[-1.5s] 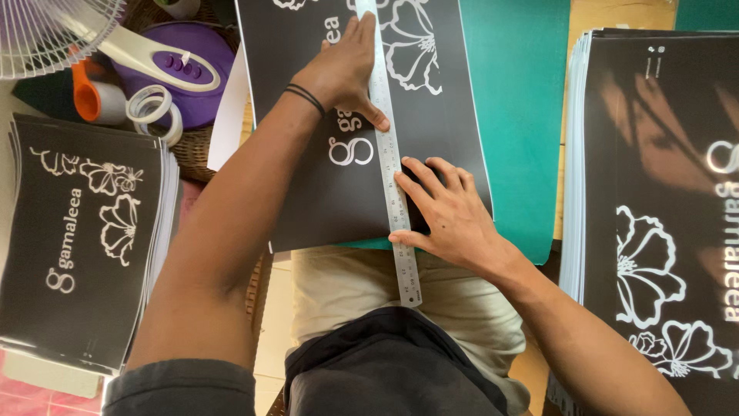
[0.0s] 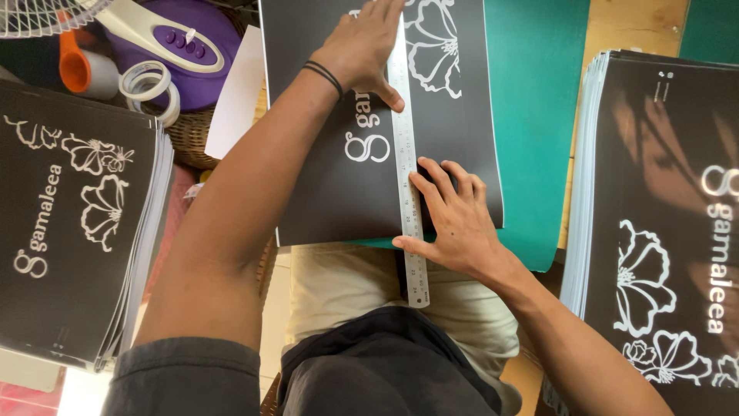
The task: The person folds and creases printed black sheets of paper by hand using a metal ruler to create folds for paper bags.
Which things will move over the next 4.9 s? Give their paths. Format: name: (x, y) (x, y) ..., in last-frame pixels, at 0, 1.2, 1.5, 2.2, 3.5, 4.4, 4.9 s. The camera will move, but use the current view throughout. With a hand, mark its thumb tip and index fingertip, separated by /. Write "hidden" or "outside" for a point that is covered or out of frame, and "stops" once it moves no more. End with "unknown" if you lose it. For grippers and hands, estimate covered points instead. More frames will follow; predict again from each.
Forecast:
metal ruler: (402, 129) (407, 134) (408, 137) (408, 141) (405, 138) (406, 144) (396, 143)
black printed paper sheet: (381, 98) (385, 109) (386, 113) (386, 115) (382, 123) (382, 123) (379, 129)
left hand: (394, 112)/(398, 2) (397, 111)/(377, 61) (398, 113)/(374, 68) (404, 134)/(404, 5) (395, 127)/(370, 84) (397, 134)/(393, 32) (391, 139)/(384, 4)
right hand: (396, 245)/(415, 175) (400, 246)/(422, 175) (400, 245)/(419, 174) (588, 184)/(510, 180) (432, 274)/(425, 216) (575, 193)/(502, 187) (456, 49)/outside

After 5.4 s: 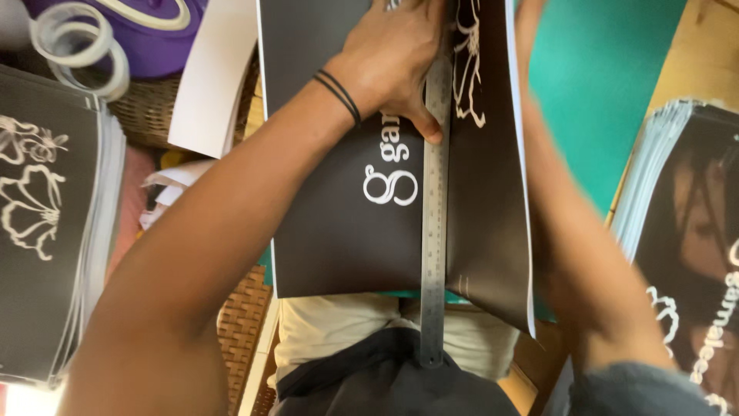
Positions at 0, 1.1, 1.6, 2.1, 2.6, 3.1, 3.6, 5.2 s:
metal ruler: (435, 156) (443, 137) (448, 146) (453, 163) (458, 180) (641, 163) (466, 175) (451, 157)
black printed paper sheet: (410, 127) (412, 115) (417, 112) (408, 134) (434, 116) (442, 124) (392, 126) (388, 108)
left hand: (430, 135)/(427, 10) (434, 119)/(413, 33) (438, 135)/outside unknown
right hand: (531, 40)/outside (512, 142)/(578, 53) unknown

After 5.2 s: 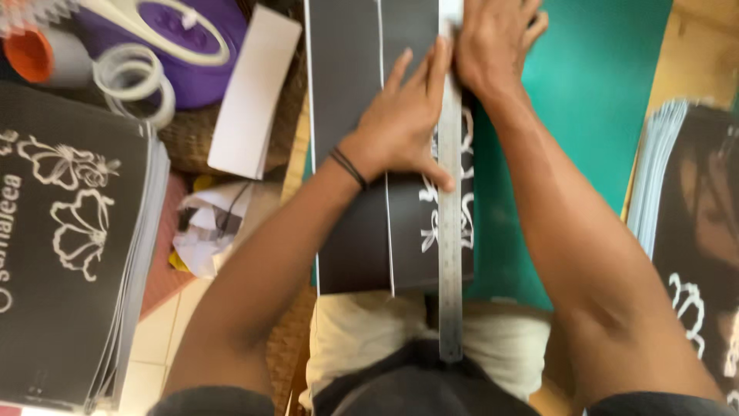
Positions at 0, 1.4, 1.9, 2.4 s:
metal ruler: (449, 168) (448, 154) (446, 140) (450, 157)
black printed paper sheet: (393, 133) (389, 118) (385, 120) (398, 123)
left hand: (449, 193)/(440, 34) (445, 189)/(444, 26) (450, 175)/(452, 40) (449, 187)/(455, 41)

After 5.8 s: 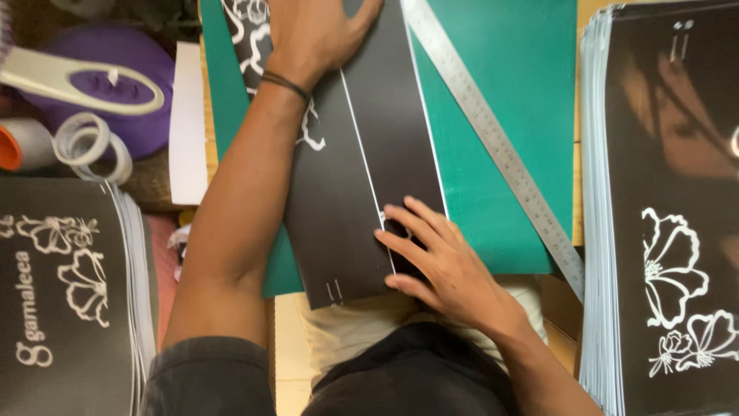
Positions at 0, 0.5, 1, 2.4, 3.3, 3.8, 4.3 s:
metal ruler: (491, 133) (450, 92) (389, 74) (368, 117) (374, 113) (374, 109) (373, 105)
black printed paper sheet: (344, 139) (331, 116) (318, 110) (307, 110) (311, 110) stops
right hand: (389, 282)/(382, 234) (518, 276)/(523, 222) (444, 270)/(434, 211) (398, 248)/(398, 187) (401, 249)/(401, 187) unknown

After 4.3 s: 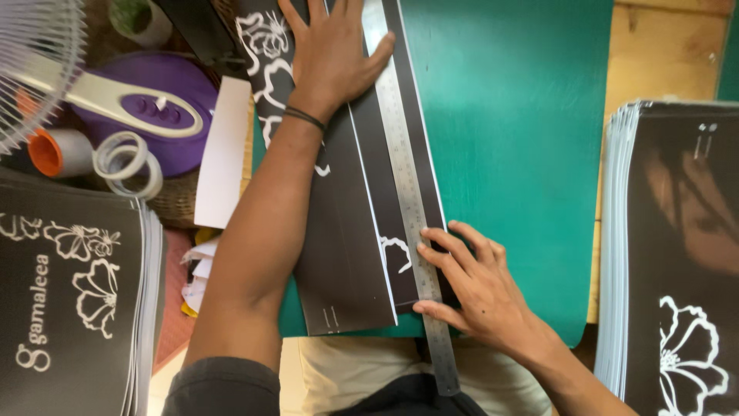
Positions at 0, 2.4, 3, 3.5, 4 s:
metal ruler: (404, 171) (410, 187) (410, 191) (415, 196) (418, 196)
black printed paper sheet: (346, 164) (354, 175) (354, 182) stops
right hand: (415, 309)/(424, 247) (419, 288)/(431, 250) (419, 291)/(431, 250) (417, 301)/(436, 248) (417, 299)/(437, 246)

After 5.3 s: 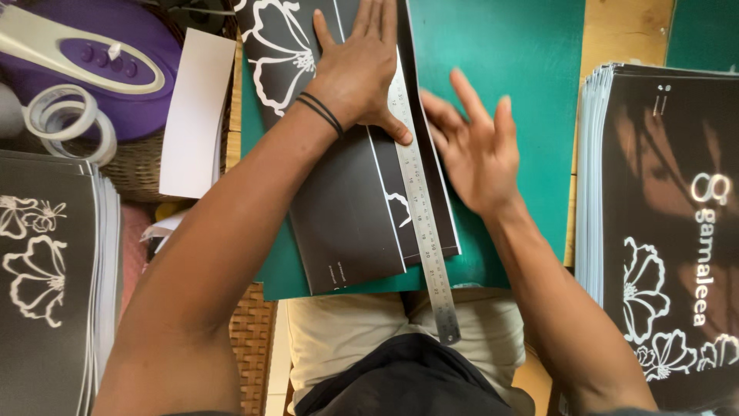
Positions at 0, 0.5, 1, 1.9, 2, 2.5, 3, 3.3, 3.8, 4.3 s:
metal ruler: (410, 156) (404, 151) (409, 133) (413, 143) (414, 144) (414, 148) (417, 149) (416, 143) (414, 140) (407, 152)
black printed paper sheet: (352, 139) (349, 134) (349, 108) (357, 130) (355, 129) (350, 138) (355, 123) (354, 116) (354, 113) (345, 139)
right hand: (506, 101)/(449, 74) outside outside (510, 88)/(465, 28) (521, 133)/(473, 66) (490, 259)/(467, 161) outside outside outside (447, 204)/(441, 118)

